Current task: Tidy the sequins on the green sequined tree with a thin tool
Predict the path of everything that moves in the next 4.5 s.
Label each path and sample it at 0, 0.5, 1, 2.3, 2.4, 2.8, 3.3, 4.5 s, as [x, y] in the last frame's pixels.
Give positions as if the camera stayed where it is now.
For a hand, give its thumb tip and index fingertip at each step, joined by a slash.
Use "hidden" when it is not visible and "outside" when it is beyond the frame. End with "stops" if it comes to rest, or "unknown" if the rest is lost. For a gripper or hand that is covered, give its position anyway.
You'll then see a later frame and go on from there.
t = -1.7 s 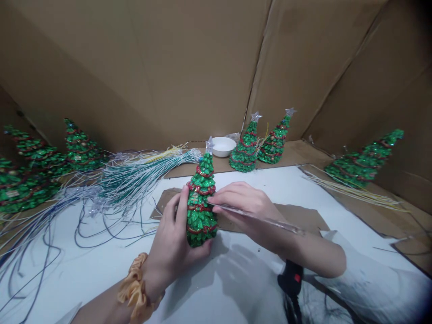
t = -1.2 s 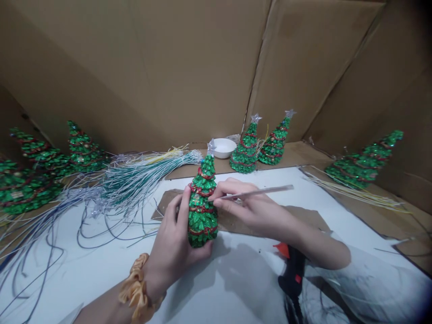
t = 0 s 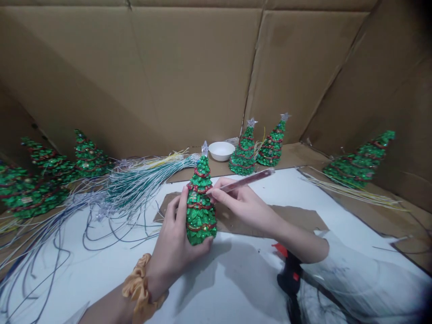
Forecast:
thin pinkish metal tool: [243, 182] [246, 190] [244, 200] [245, 194] [245, 190] [250, 196] [247, 209] [248, 216]
right hand: [212, 190]/[215, 202] [211, 195]/[211, 204] [208, 203]/[212, 212] [209, 202]/[211, 210] [213, 194]/[214, 204] [215, 196]/[214, 202] [212, 206]/[208, 209] [212, 209]/[205, 208]

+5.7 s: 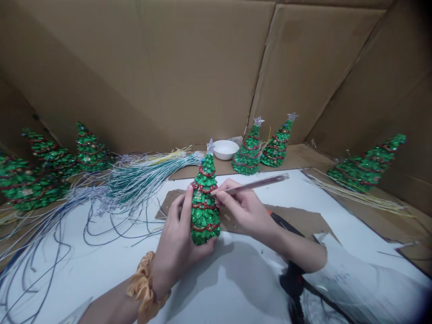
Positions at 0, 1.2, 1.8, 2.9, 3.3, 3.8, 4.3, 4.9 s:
thin pinkish metal tool: [251, 185] [253, 210] [248, 203] [255, 194] [255, 203] [248, 193] [206, 174] [246, 177]
right hand: [218, 192]/[215, 202] [217, 204]/[212, 209] [212, 202]/[214, 213] [220, 197]/[215, 200] [218, 202]/[213, 205] [212, 200]/[216, 210] [201, 197]/[203, 206] [214, 190]/[216, 198]

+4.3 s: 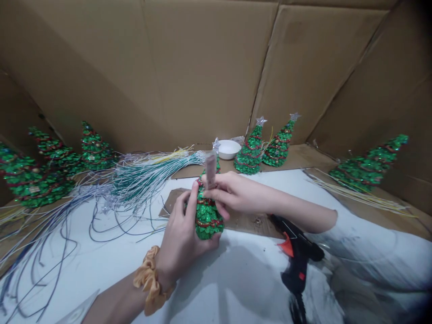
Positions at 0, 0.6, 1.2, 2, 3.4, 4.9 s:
thin pinkish metal tool: [211, 173] [250, 175] [260, 191] [255, 190] [262, 170] [249, 184]
right hand: [206, 195]/[208, 203] [219, 188]/[220, 196] [225, 194]/[220, 196] [219, 195]/[219, 203] [230, 170]/[223, 188] [215, 186]/[226, 195]

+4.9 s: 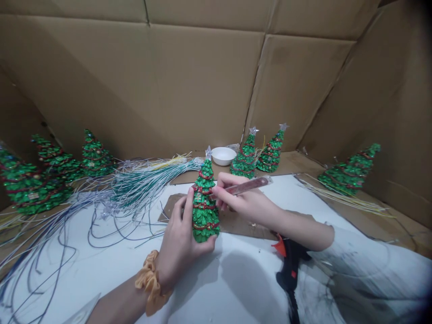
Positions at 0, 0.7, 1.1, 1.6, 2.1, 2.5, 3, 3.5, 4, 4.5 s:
green sequined tree with red garland and silver star: [205, 203] [206, 204] [207, 205] [206, 203] [203, 201] [200, 200] [199, 200] [191, 198] [182, 196] [179, 192]
thin pinkish metal tool: [243, 187] [242, 177] [244, 183] [245, 202] [271, 212] [300, 219] [276, 226] [266, 217] [261, 205] [262, 207]
left hand: [210, 232]/[192, 188] [211, 233]/[195, 189] [211, 233]/[195, 188] [210, 233]/[194, 187] [208, 231]/[190, 186] [207, 228]/[186, 187] [207, 229]/[183, 188] [201, 223]/[176, 189] [194, 232]/[165, 191] [193, 224]/[163, 190]
right hand: [213, 189]/[222, 198] [215, 190]/[224, 194] [213, 198]/[227, 201] [214, 210]/[225, 213] [233, 209]/[235, 214] [265, 211]/[265, 209] [247, 218]/[244, 218] [254, 204]/[251, 204] [272, 201]/[265, 186] [298, 279]/[290, 273]

